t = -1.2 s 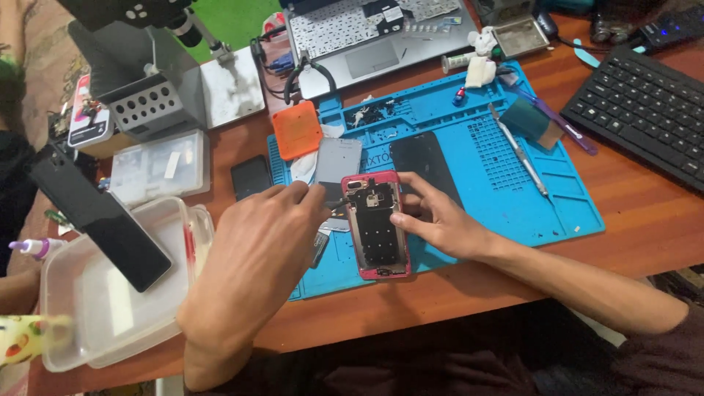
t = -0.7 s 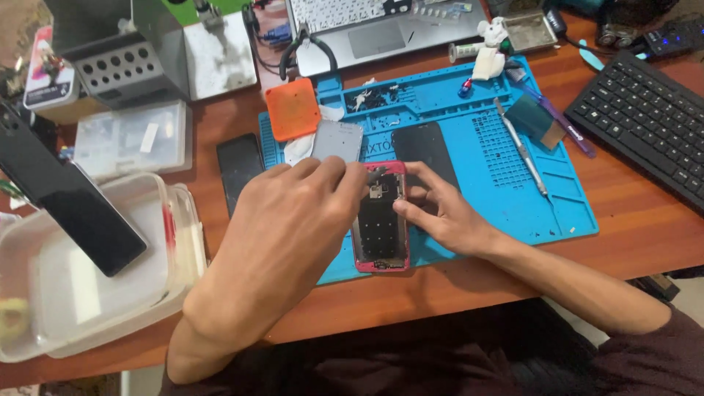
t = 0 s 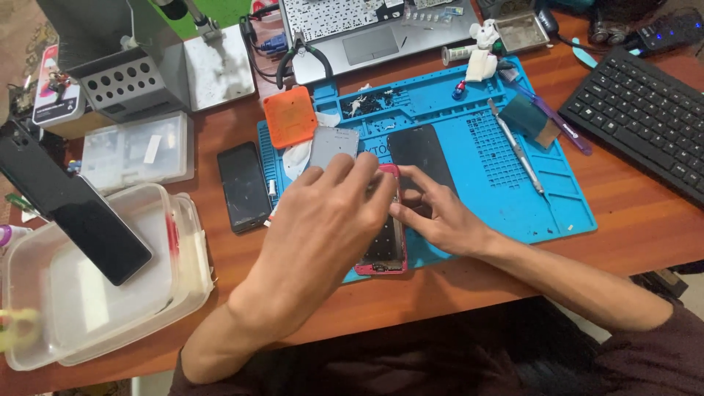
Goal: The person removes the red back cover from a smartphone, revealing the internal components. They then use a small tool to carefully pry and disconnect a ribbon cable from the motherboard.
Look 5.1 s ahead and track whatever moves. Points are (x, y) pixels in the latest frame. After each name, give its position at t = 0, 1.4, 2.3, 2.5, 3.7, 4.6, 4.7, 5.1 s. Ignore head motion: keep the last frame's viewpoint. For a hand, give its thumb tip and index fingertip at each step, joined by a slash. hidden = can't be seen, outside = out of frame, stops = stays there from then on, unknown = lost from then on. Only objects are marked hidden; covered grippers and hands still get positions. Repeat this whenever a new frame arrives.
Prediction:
red smartphone body with exposed internals: (384, 228) (398, 258) (393, 244) (391, 240) (374, 222) (374, 227) (375, 226) (385, 219)
left hand: (362, 191)/(367, 196) (369, 180)/(388, 184) (359, 185)/(370, 188) (365, 178)/(364, 194) (298, 193)/(325, 176) (323, 220)/(350, 195) (307, 215)/(325, 199) (309, 202)/(318, 205)
right hand: (390, 207)/(380, 172) (394, 193)/(378, 176) (391, 192)/(376, 180) (391, 197)/(378, 179) (390, 205)/(391, 158) (395, 198)/(387, 196) (392, 201)/(382, 176) (399, 198)/(397, 155)

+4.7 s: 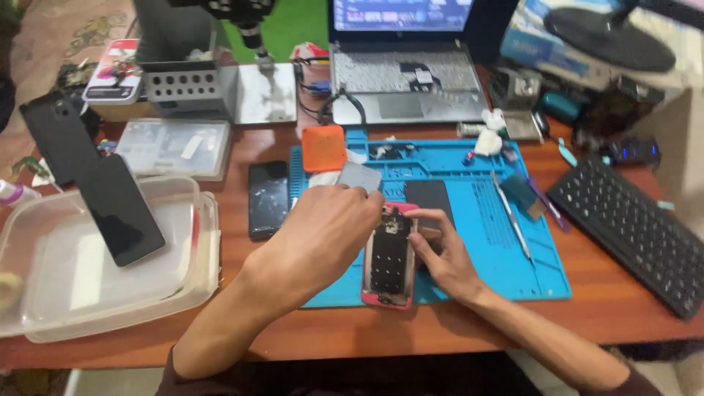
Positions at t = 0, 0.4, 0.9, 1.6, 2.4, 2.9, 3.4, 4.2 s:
red smartphone body with exposed internals: (391, 255) (395, 253) (399, 247) (398, 248) (398, 249) (402, 244) (400, 246) (396, 248)
left hand: (339, 232)/(359, 220) (340, 221)/(350, 225) (336, 216)/(350, 224) (337, 234)/(349, 245) (364, 227)/(373, 230) (358, 220)/(372, 216) (350, 216)/(378, 196) (342, 227)/(352, 235)
right hand: (410, 236)/(404, 213) (413, 236)/(416, 199) (418, 231)/(420, 203) (417, 228)/(417, 203) (417, 229)/(414, 199) (423, 227)/(419, 198) (421, 229)/(417, 199) (405, 249)/(413, 199)

